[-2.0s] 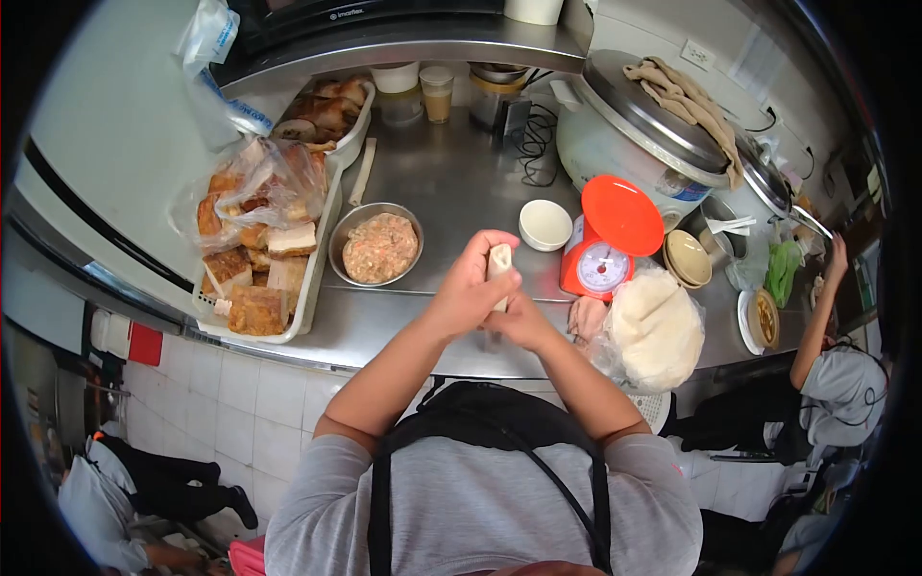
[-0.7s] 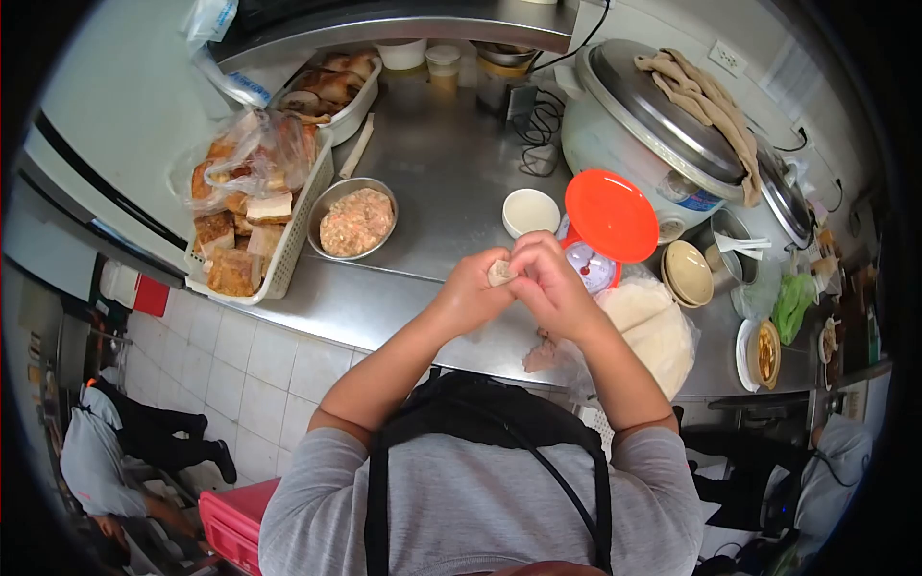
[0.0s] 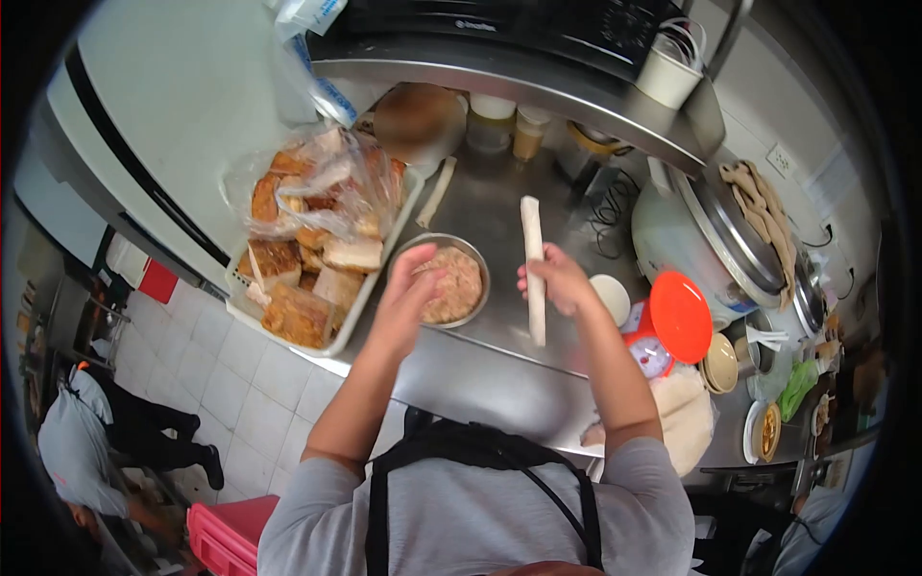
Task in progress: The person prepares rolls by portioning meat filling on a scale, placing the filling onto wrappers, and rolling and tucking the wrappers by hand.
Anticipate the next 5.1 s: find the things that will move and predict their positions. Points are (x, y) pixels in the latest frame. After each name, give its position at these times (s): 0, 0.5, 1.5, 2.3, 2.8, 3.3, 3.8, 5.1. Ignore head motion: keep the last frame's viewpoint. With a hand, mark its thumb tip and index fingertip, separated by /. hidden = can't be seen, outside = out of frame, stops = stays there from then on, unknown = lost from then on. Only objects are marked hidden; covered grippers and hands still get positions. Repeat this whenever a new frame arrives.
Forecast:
finished white spring roll: (534, 271) (452, 191) stops
portion of minced meat filling: hidden hidden hidden hidden (450, 291) (571, 249) (686, 311) (683, 318)
left hand: (433, 273)/(431, 248) (231, 303)/(245, 280) (399, 334)/(401, 336) (400, 294)/(398, 300) (396, 292)/(396, 299) (394, 288)/(395, 291) (391, 285)/(393, 292) (401, 316)/(395, 315)
right hand: (527, 263)/(527, 253) (448, 195)/(450, 194) (417, 288)/(405, 262) (439, 299)/(426, 258) (459, 307)/(447, 295) (590, 244)/(579, 236) (684, 317)/(694, 300) (499, 296)/(493, 288)

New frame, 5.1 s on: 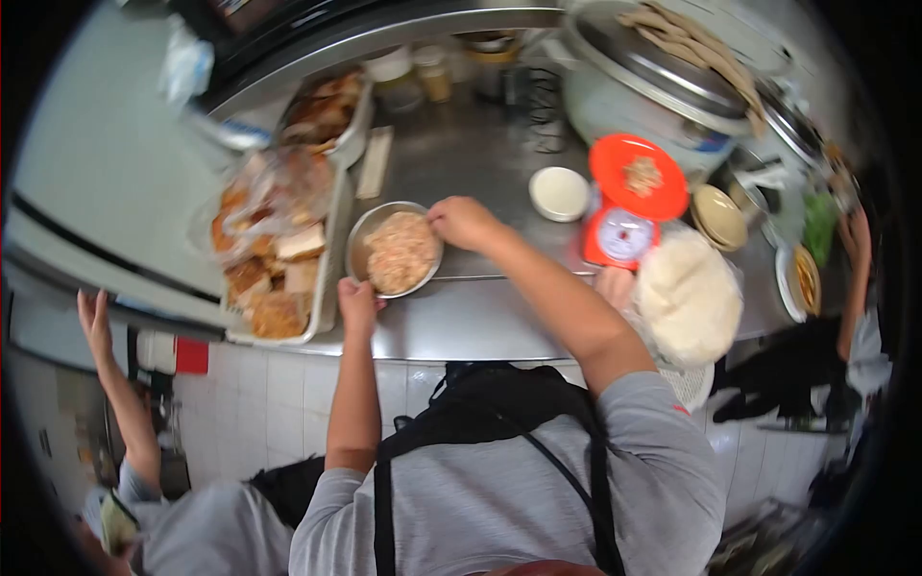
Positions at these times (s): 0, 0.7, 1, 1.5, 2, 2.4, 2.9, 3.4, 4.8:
left hand: (366, 281)/(360, 283) (367, 276)/(364, 277) (366, 274)/(362, 277) (364, 272)/(362, 277) (366, 272)/(366, 274) (368, 273)/(367, 275) (362, 272)/(368, 280) (478, 286)/(482, 300) (653, 169)/(650, 168)
right hand: (437, 226)/(431, 221) (401, 250)/(406, 249) (394, 213)/(399, 208) (560, 144)/(555, 139) (643, 159)/(642, 162) (662, 143)/(655, 139) (660, 137)/(656, 138) (800, 234)/(788, 231) (723, 267)/(721, 266)

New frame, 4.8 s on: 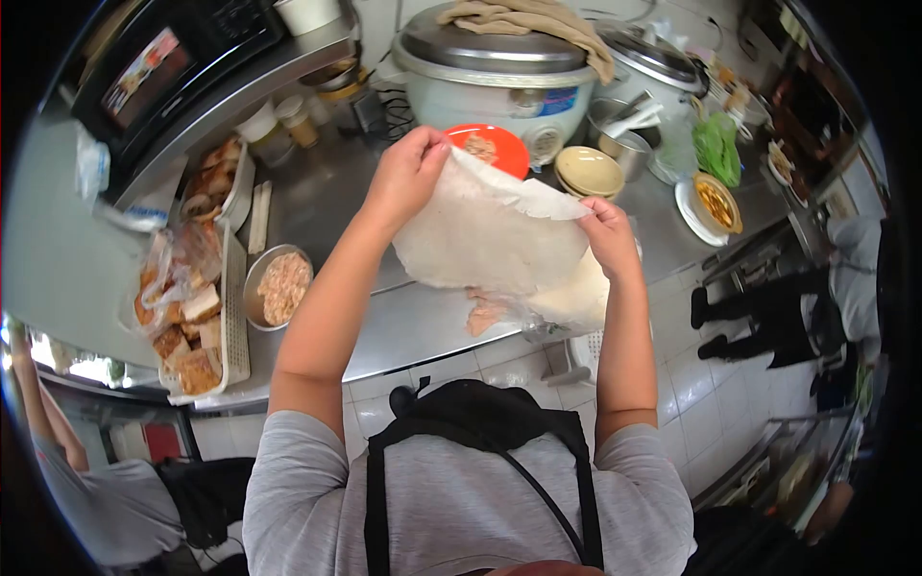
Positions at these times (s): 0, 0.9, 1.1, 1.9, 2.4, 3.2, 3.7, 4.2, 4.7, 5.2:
portion of minced meat filling: (480, 147) (480, 147) (480, 147) (480, 147) (483, 144) (372, 342) stops
round white wrapper: (490, 228) (366, 313) (368, 313) (374, 322) stops
left hand: (443, 148)/(443, 148) (328, 367)/(319, 346) (330, 365)/(326, 353) (346, 359)/(340, 331) (333, 344)/(328, 323) (371, 354)/(362, 323) stops
right hand: (573, 214)/(570, 215) (391, 316)/(391, 295) (399, 373)/(386, 348) (446, 221)/(453, 194) (472, 132)/(483, 122) (373, 339)/(371, 327) (380, 349)/(372, 326) (371, 346)/(369, 327) (374, 346)/(370, 333) (375, 354)/(367, 332)

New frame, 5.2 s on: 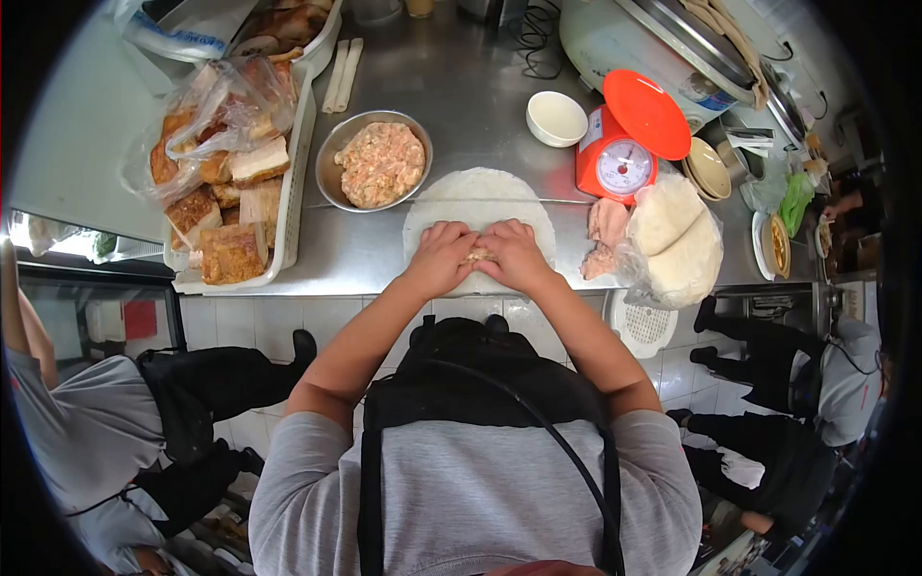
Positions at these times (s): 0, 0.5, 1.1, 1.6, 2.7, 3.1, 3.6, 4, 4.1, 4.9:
portion of minced meat filling: (480, 253) (485, 253) (489, 255) (489, 257) (505, 254) stops
left hand: (474, 265)/(478, 239) (479, 264)/(483, 240) (483, 271)/(486, 242) (478, 261)/(480, 236) (495, 259)/(497, 246) (496, 266)/(501, 229) (514, 259)/(521, 242) (510, 262)/(516, 244) (510, 263)/(517, 245) (529, 258)/(533, 244)
right hand: (480, 269)/(477, 242) (487, 264)/(484, 241) (495, 269)/(496, 249) (494, 260)/(493, 240) (506, 255)/(508, 242) (507, 267)/(506, 244) (526, 260)/(529, 242) (526, 256)/(526, 244) (523, 260)/(522, 246) (536, 262)/(537, 249)

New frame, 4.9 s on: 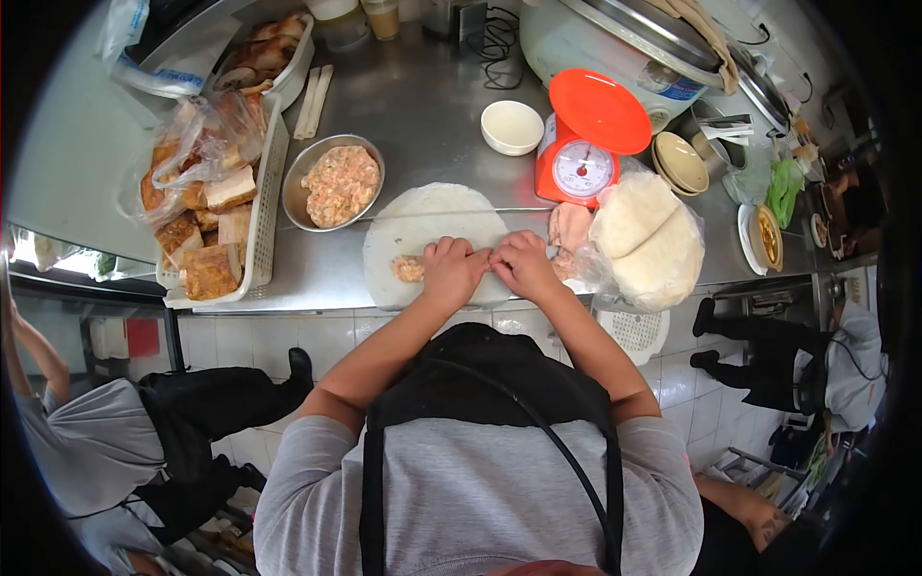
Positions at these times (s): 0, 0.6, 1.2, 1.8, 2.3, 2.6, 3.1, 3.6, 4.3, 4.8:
portion of minced meat filling: (455, 265) (458, 265) (462, 264) (436, 270) (428, 269) stops
left hand: (485, 268)/(488, 254) (487, 274)/(490, 258) (448, 277)/(447, 262) (424, 273)/(422, 253) (414, 288)/(415, 261) (407, 283)/(404, 256) (403, 281)/(405, 262) (395, 286)/(394, 261) (387, 284)/(386, 263) (382, 286)/(382, 262)
right hand: (493, 271)/(493, 259) (502, 272)/(504, 260) (496, 272)/(494, 257) (441, 275)/(440, 259) (428, 283)/(427, 266) (420, 282)/(416, 265) (413, 283)/(415, 269) (407, 284)/(404, 261) (401, 284)/(397, 267) (394, 284)/(391, 265)

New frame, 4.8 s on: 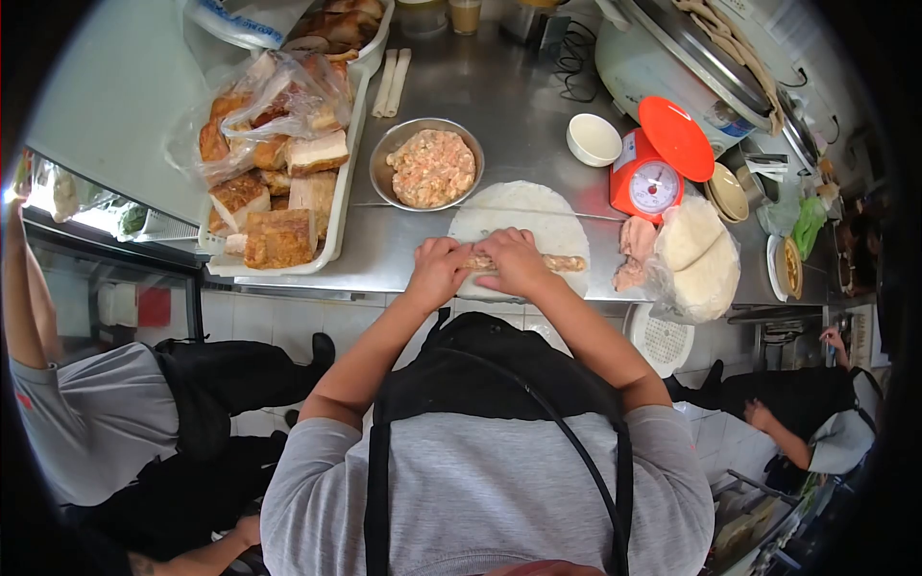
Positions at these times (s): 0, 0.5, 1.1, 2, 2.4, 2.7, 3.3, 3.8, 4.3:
round white wrapper: (519, 240) (519, 240) (519, 240) (519, 231) (517, 222) (519, 221) (529, 223) stops
left hand: (465, 274)/(470, 250) (459, 269)/(464, 256) (465, 302)/(477, 260) (497, 242)/(488, 241) (495, 227)/(483, 230) (491, 220)/(481, 216) (518, 210)/(503, 191) stops
right hand: (481, 273)/(479, 255) (497, 271)/(496, 260) (565, 274)/(565, 256) (553, 256)/(556, 241) (525, 265)/(523, 243) (520, 258)/(519, 242) (514, 263)/(515, 242) (483, 266)/(488, 245) (465, 271)/(470, 245)

